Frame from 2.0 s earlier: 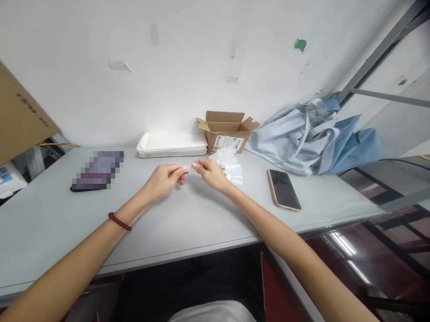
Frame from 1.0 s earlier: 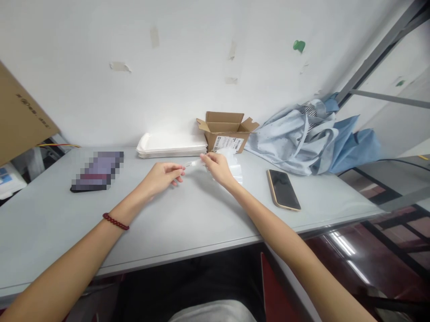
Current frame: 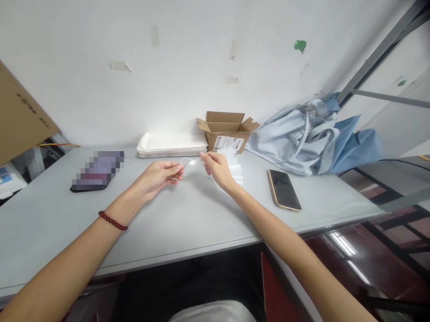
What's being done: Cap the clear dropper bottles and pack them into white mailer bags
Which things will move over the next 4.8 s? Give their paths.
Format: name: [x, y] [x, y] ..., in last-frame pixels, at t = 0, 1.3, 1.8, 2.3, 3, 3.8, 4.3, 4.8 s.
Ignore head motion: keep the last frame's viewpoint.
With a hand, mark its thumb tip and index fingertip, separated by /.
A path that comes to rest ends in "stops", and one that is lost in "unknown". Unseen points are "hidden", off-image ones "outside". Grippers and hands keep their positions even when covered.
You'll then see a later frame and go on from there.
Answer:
clear dropper bottle with white cap: [196, 162] [190, 170] [165, 165] [159, 164] stops
left hand: [185, 167]/[184, 172] [186, 173]/[183, 177] [160, 165]/[155, 168] [146, 165]/[146, 163] [182, 170]/[182, 166] [186, 167]/[182, 173] [184, 167]/[181, 173] [182, 165]/[180, 171]
right hand: [201, 153]/[205, 164] [195, 162]/[196, 171] [210, 158]/[207, 153] [215, 159]/[214, 156] [204, 153]/[202, 156] [203, 150]/[204, 162] [202, 151]/[204, 164] [197, 156]/[198, 164]

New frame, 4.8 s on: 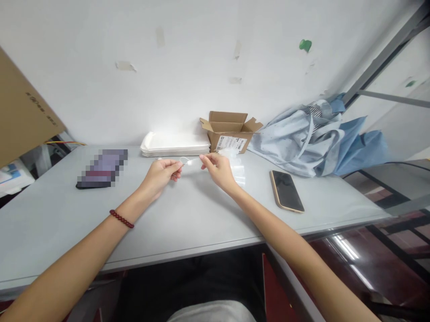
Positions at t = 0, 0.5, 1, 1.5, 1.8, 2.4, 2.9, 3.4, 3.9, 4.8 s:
clear dropper bottle with white cap: [193, 162] [193, 165] [188, 168] [190, 165] [190, 165] [189, 169] [165, 168] [166, 165] hidden hidden
left hand: [185, 164]/[183, 170] [187, 168]/[185, 173] [167, 168]/[160, 161] [145, 168]/[127, 160] [145, 167]/[126, 160] [184, 171]/[186, 173] [156, 167]/[158, 170] [168, 168]/[171, 160] [163, 167]/[162, 157] [176, 166]/[175, 155]
right hand: [200, 155]/[200, 164] [199, 157]/[199, 166] [194, 162]/[195, 168] [196, 160]/[196, 166] [196, 160]/[196, 165] [194, 164]/[194, 167] [196, 162]/[197, 161] [198, 162]/[197, 162] [217, 160]/[216, 158] [212, 150]/[211, 149]

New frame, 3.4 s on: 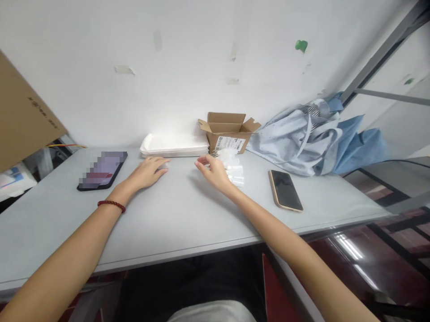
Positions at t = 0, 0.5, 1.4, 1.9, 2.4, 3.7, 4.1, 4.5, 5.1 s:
clear dropper bottle with white cap: hidden hidden [207, 154] [197, 158] [196, 158] [194, 158] [195, 160] [194, 164] [194, 166]
left hand: [167, 169]/[170, 161] [163, 168]/[162, 158] [175, 167]/[174, 156] [181, 163]/[182, 165] [180, 159]/[181, 164] [183, 162]/[184, 167] [184, 164]/[185, 170] [187, 167]/[187, 173] [187, 170]/[187, 177]
right hand: [196, 162]/[196, 163] [215, 160]/[215, 158] [210, 151]/[209, 150] [203, 152]/[203, 155] [202, 152]/[203, 155] [201, 151]/[201, 157] [200, 153]/[203, 160] [198, 157]/[199, 163] [198, 159]/[197, 165]

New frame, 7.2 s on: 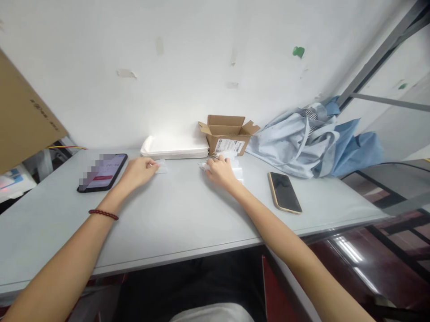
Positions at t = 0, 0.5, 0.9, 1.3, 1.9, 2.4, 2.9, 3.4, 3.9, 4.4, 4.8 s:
clear dropper bottle with white cap: [207, 165] [195, 163] [193, 164] [192, 166] [193, 167] [195, 168] [194, 171] [196, 171] [193, 168] [191, 172] [183, 170]
left hand: [159, 166]/[157, 171] [180, 169]/[181, 172] [184, 173]/[183, 175] [183, 171]/[183, 173] [184, 173]/[183, 176] [186, 178]/[185, 181] [189, 181]/[186, 185] [189, 180]/[185, 185] [182, 168]/[183, 177] [186, 175]/[180, 183] [176, 172]/[169, 179]
right hand: [209, 170]/[208, 167] [199, 165]/[197, 161] [197, 165]/[196, 162] [198, 167]/[195, 166] [199, 167]/[195, 167] [198, 169]/[195, 167] [194, 173]/[193, 168] [194, 172]/[193, 168] [195, 167]/[195, 165] [194, 171]/[193, 169] [196, 173]/[193, 165]

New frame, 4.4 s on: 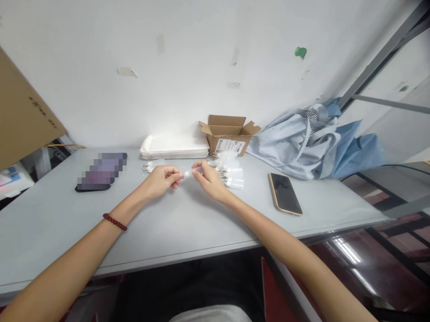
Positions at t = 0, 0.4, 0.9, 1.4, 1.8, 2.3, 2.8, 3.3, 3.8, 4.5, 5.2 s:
clear dropper bottle with white cap: [191, 173] [183, 172] [154, 176] stops
clear dropper bottle with white cap: hidden hidden hidden [224, 163] [225, 162] [206, 164] [202, 166] [202, 166] [202, 167] [200, 169] [196, 172]
left hand: [186, 175]/[180, 184] [176, 173]/[169, 179] [148, 178]/[138, 183] [147, 174]/[139, 180] [146, 165]/[138, 174] [192, 175]/[193, 182] [191, 175]/[189, 181] [191, 175]/[189, 180] [191, 175]/[189, 180] [191, 176]/[188, 182] [190, 177]/[187, 184]
right hand: [194, 171]/[193, 170] [196, 173]/[193, 165] [229, 159]/[224, 159] [232, 166]/[228, 163] [230, 162]/[227, 162] [210, 159]/[209, 161] [205, 161]/[205, 163] [205, 161]/[205, 164] [205, 161]/[205, 165] [201, 164]/[201, 168] [197, 166]/[197, 169]

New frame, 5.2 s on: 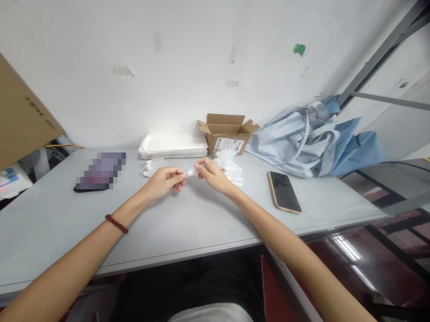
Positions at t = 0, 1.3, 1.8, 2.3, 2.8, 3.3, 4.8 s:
clear dropper bottle with white cap: [194, 171] [162, 155] [156, 160] stops
clear dropper bottle with white cap: hidden hidden hidden [214, 163] [198, 169] [196, 168] [192, 177]
left hand: [188, 176]/[186, 183] [152, 158]/[151, 162] [142, 160]/[142, 164] [152, 160]/[154, 158] [180, 166]/[181, 171] [182, 168]/[179, 173] [187, 176]/[183, 183]
right hand: [195, 165]/[196, 168] [213, 163]/[212, 160] [218, 167]/[217, 164] [221, 166]/[216, 162] [199, 172]/[198, 169] [195, 172]/[194, 167] [191, 180]/[192, 176]

